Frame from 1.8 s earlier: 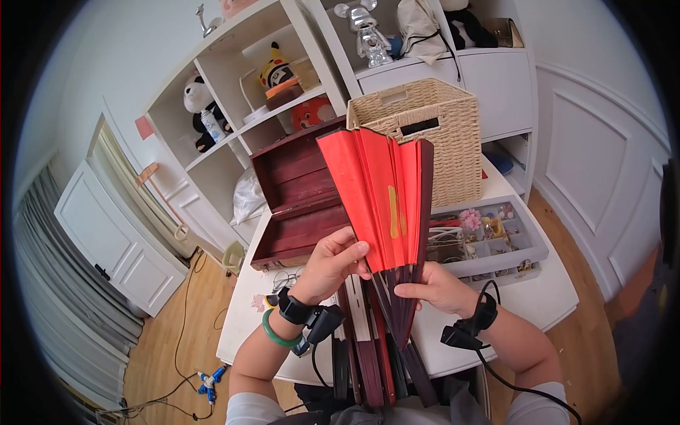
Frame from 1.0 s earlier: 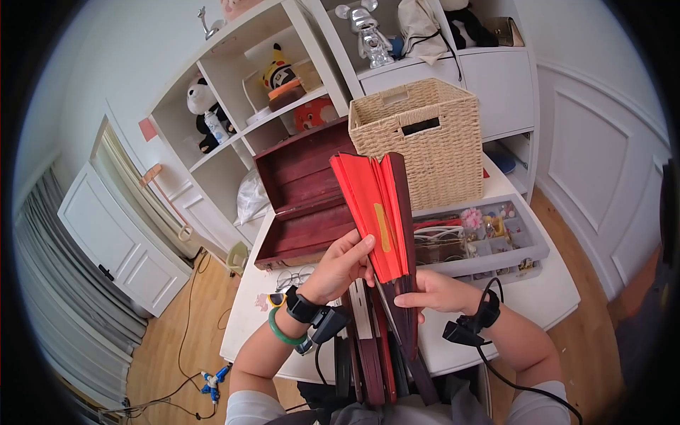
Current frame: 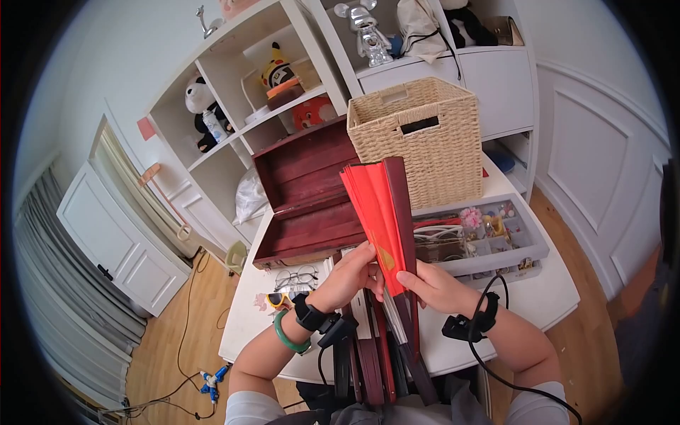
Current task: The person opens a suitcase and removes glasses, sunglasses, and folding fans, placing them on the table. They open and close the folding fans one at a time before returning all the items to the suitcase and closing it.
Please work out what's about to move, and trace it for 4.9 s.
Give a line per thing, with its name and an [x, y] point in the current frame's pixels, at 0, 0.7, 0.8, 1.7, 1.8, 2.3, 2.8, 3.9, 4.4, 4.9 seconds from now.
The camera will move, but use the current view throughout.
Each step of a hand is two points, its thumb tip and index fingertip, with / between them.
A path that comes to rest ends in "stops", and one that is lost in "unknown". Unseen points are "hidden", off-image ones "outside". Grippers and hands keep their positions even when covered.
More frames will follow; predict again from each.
red folding fan with gold marking: [391, 259] [388, 269] [391, 270] [396, 271] [393, 275] [396, 266] [398, 270] [412, 298] [426, 287] [353, 252]
left hand: [374, 242]/[391, 250] [379, 241]/[389, 246] [381, 240]/[391, 246] [388, 238]/[394, 239] [383, 236]/[389, 238] [377, 232]/[379, 234] [373, 236]/[383, 235] [392, 254]/[411, 269] [426, 292]/[425, 261] [361, 294]/[363, 264]
right hand: [401, 274]/[386, 273] [396, 288]/[392, 257] [396, 286]/[392, 250] [399, 282]/[390, 277] [399, 283]/[389, 278] [409, 268]/[406, 242] [405, 281]/[402, 248] [414, 257]/[414, 261] [438, 229]/[434, 213] [441, 225]/[435, 212]

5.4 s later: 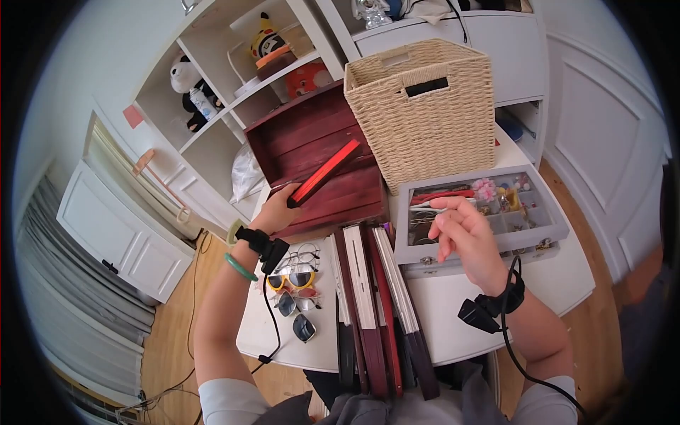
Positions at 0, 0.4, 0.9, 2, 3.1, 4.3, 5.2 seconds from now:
red folding fan with gold marking: [312, 185] [327, 189] [336, 186] stops
bunch of white fans with maroon and black ribs: [345, 310] [345, 310] [345, 310] [345, 310] [342, 309] [339, 308] [294, 184]
left hand: [302, 210]/[300, 187] [307, 207]/[310, 189] [317, 195]/[314, 186] [325, 256]/[319, 240] [363, 299]/[366, 291] [358, 305]/[363, 290] [294, 204]/[290, 178]
right hand: [441, 217]/[431, 206] [437, 221]/[430, 208] [433, 226]/[426, 216] [407, 299]/[421, 303] [392, 304]/[406, 293] stops

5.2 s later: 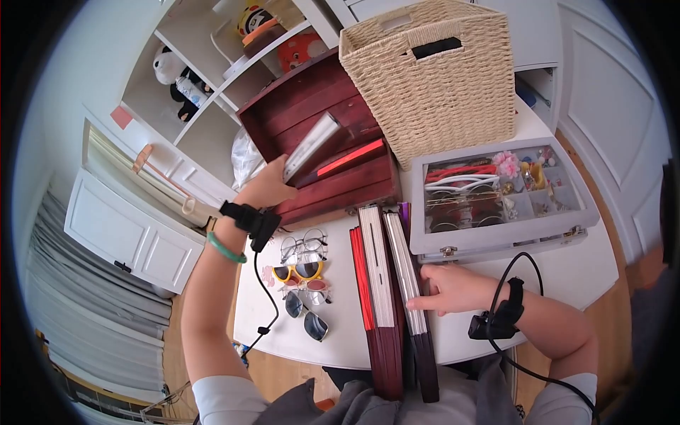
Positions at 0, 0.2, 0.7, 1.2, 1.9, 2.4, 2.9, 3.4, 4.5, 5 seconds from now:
bunch of white fans with maroon and black ribs: [292, 167] [310, 168] [335, 162] [337, 175] [340, 170] stops
left hand: [293, 190]/[287, 160] [308, 187]/[305, 162] [332, 179]/[326, 153] [333, 197]/[333, 176] [337, 189]/[323, 186] [343, 175]/[331, 165] [373, 286]/[358, 279] [392, 300]/[383, 293] [382, 297]/[382, 275] [384, 303]/[385, 277]

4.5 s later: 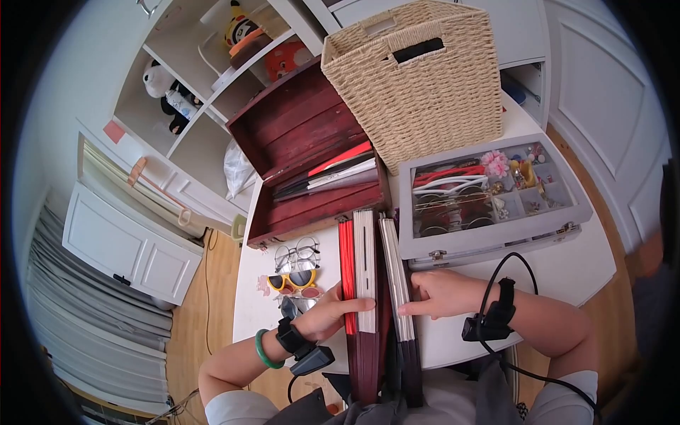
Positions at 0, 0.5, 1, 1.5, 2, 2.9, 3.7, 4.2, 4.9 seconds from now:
bunch of red and white folding fans: [362, 307] [367, 309] [361, 308] [342, 305] [259, 212] [326, 196] stops
left hand: [372, 304]/[372, 281] [374, 309]/[376, 283] [366, 307]/[370, 283] [344, 310]/[354, 286] [270, 212]/[262, 185] [321, 207]/[320, 179] [330, 207]/[330, 193] [328, 200]/[335, 183] [340, 238]/[334, 220]

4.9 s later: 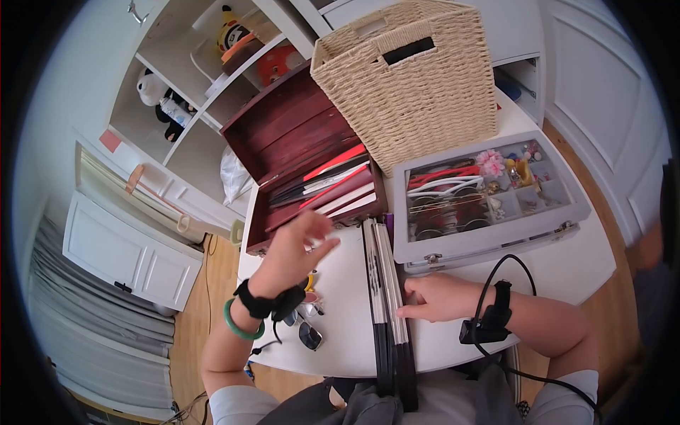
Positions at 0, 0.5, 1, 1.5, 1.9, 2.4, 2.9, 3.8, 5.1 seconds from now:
bunch of white, black and purple folding fans: [390, 313] [390, 313] [398, 317] [395, 319] [386, 320] [372, 317] [363, 316] [263, 174] [313, 176]
left hand: [335, 243]/[328, 226] [371, 302]/[370, 290] [393, 310]/[384, 302] [402, 311]/[392, 288] [392, 312]/[389, 299] [375, 309]/[376, 300] [367, 316]/[376, 299] [271, 176]/[257, 150] [314, 192]/[308, 177]
right hand: [399, 315]/[413, 303] [398, 316]/[408, 301] [398, 319]/[414, 301] [397, 329]/[409, 310] [390, 330]/[415, 317] [387, 308]/[407, 320] stops

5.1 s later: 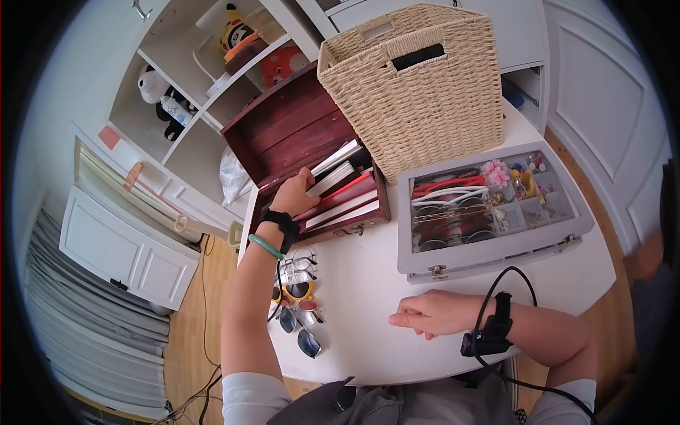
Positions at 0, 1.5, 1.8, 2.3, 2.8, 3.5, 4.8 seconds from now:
bunch of white, black and purple folding fans: [314, 181] [324, 177] [320, 180] [331, 174] [320, 182] [313, 188] [313, 188]
left hand: [316, 198]/[310, 182] [328, 184]/[330, 163] [316, 194]/[317, 176] [346, 175]/[336, 166] [321, 196]/[313, 172] [247, 282]/[245, 269] [247, 255]/[253, 254]
right hand: [391, 318]/[410, 327] [396, 322]/[408, 325] [396, 324]/[409, 326] [398, 325]/[408, 325] [399, 326]/[405, 326] [396, 314]/[401, 313] [308, 288]/[315, 287]

